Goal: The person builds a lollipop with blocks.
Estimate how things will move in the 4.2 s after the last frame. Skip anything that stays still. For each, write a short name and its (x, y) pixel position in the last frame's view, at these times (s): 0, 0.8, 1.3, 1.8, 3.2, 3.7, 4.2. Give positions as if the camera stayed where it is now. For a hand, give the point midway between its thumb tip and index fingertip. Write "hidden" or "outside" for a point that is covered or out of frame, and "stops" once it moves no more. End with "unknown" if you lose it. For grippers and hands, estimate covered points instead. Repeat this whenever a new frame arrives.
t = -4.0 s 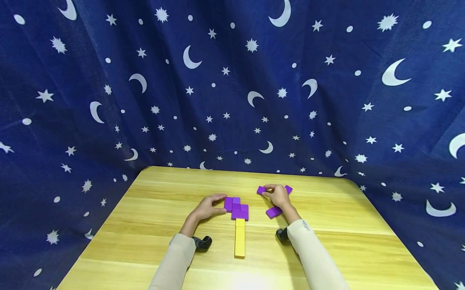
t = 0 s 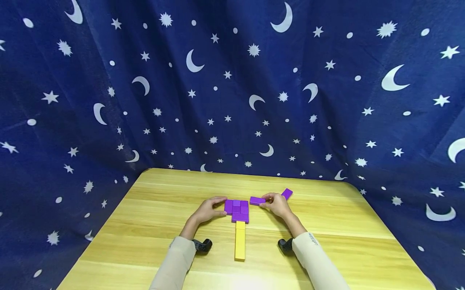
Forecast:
purple rectangular block: (258, 201) (247, 195) (241, 197) stops
right hand: (267, 204) (256, 196) (251, 197) (251, 198) (291, 188) (295, 195) (295, 196)

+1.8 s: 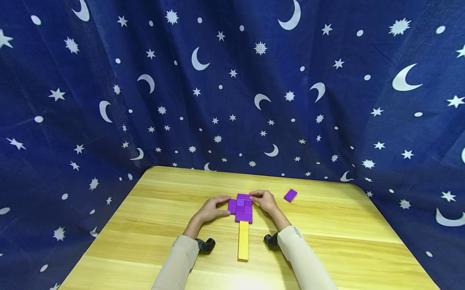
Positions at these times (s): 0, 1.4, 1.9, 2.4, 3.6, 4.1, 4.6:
purple rectangular block: (291, 195) (291, 195) (290, 194) (290, 195) (256, 208) (256, 208) hidden
right hand: (255, 198) (295, 189) (299, 196) (300, 197) (264, 210) (264, 210) unknown

